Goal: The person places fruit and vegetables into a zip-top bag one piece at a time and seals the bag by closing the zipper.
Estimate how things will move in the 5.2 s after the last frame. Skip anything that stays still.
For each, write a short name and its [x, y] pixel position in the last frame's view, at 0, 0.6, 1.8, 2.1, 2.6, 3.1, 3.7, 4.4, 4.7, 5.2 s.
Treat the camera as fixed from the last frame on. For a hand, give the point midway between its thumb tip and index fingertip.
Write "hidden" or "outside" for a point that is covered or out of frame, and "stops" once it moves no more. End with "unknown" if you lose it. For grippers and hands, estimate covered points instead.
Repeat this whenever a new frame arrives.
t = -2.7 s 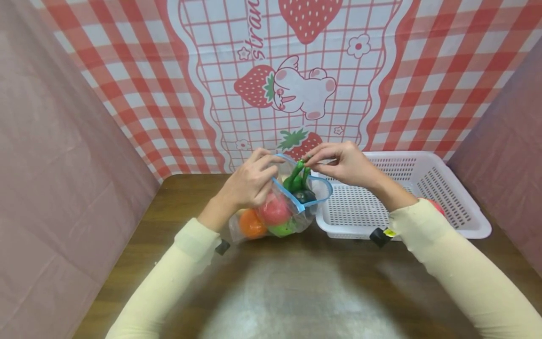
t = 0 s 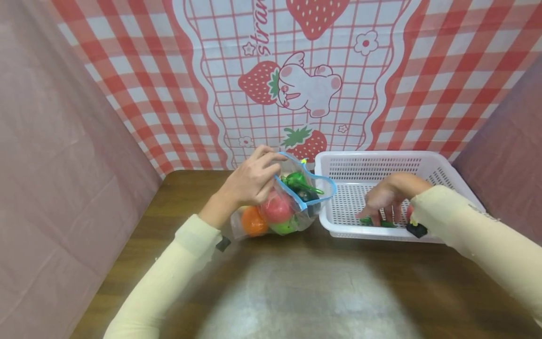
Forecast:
single green chili pepper: [376, 222] [374, 218] [311, 188] stops
red apple: [412, 213] [412, 213] [412, 213] [412, 213] [412, 213] [412, 213] [412, 213] [426, 215] [412, 205] [369, 180]
right hand: [370, 221] [380, 219] [311, 185] [309, 188] [336, 184] [370, 187] [405, 204] [413, 214] [400, 202] [365, 179]

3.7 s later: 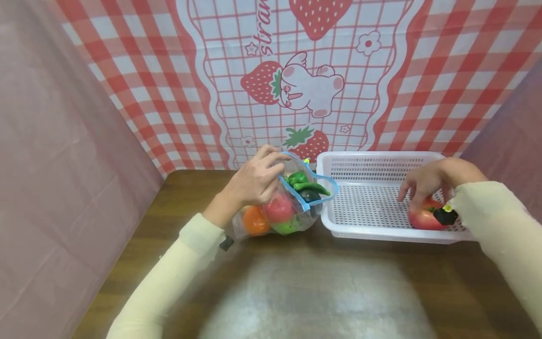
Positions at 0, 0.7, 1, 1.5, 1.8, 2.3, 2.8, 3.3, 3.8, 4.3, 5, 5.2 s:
clear zip-top bag with blue zipper: [283, 203] [283, 204] [284, 203] [284, 204] [284, 204] [284, 205] [284, 204] [284, 203] [284, 202] [273, 183] [290, 189] [293, 190]
red apple: [427, 216] [430, 215] [416, 205] [373, 180] [342, 175] [306, 176] [307, 182] [308, 182] [308, 182] [285, 148] [285, 151] [289, 152]
left hand: [283, 177] [284, 176] [284, 177] [284, 177] [284, 176] [284, 176] [283, 176] [285, 176] [281, 174] [244, 145] [250, 149] [256, 151]
right hand: [407, 205] [415, 214] [402, 203] [368, 179] [342, 174] [311, 180] [320, 176] [342, 192] [343, 190] [321, 141] [324, 132] [304, 165]

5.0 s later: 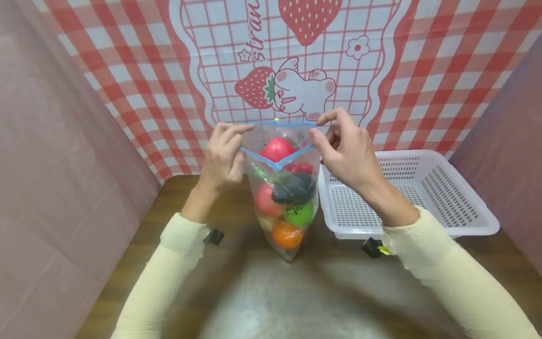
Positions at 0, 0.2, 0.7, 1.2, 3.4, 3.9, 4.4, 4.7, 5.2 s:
red apple: [279, 153] [282, 155] [293, 154] [294, 153] [252, 164] [256, 164] [262, 162] [265, 161] [267, 162]
left hand: [244, 152] [250, 154] [262, 133] [293, 121] [222, 137] [229, 137] unknown
right hand: [316, 133] [297, 166] [301, 170] [298, 170] [334, 126] [334, 126] [319, 120] [297, 120] [262, 134]

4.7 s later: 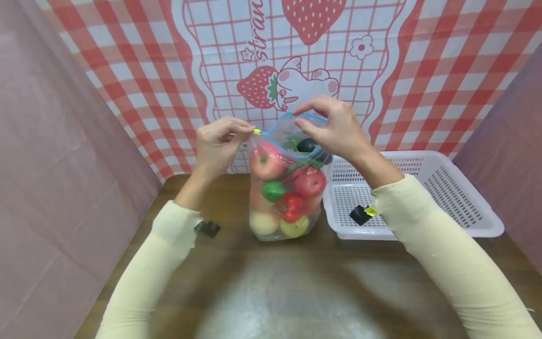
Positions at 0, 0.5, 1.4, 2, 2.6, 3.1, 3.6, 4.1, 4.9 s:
clear zip-top bag with blue zipper: [287, 184] [287, 184] [282, 187] [283, 186] [284, 184] [283, 189] [283, 200] [286, 209] [288, 210]
red apple: [268, 161] [269, 162] [263, 162] [261, 163] [259, 164] [263, 157] [260, 164] [265, 178] [267, 176]
left hand: [256, 131] [258, 130] [250, 133] [238, 138] [232, 142] [257, 170] [267, 190] [268, 189] [284, 193]
right hand: [300, 120] [264, 133] [278, 135] [306, 133] [340, 127] [320, 144] [315, 156] [300, 190] [300, 207]

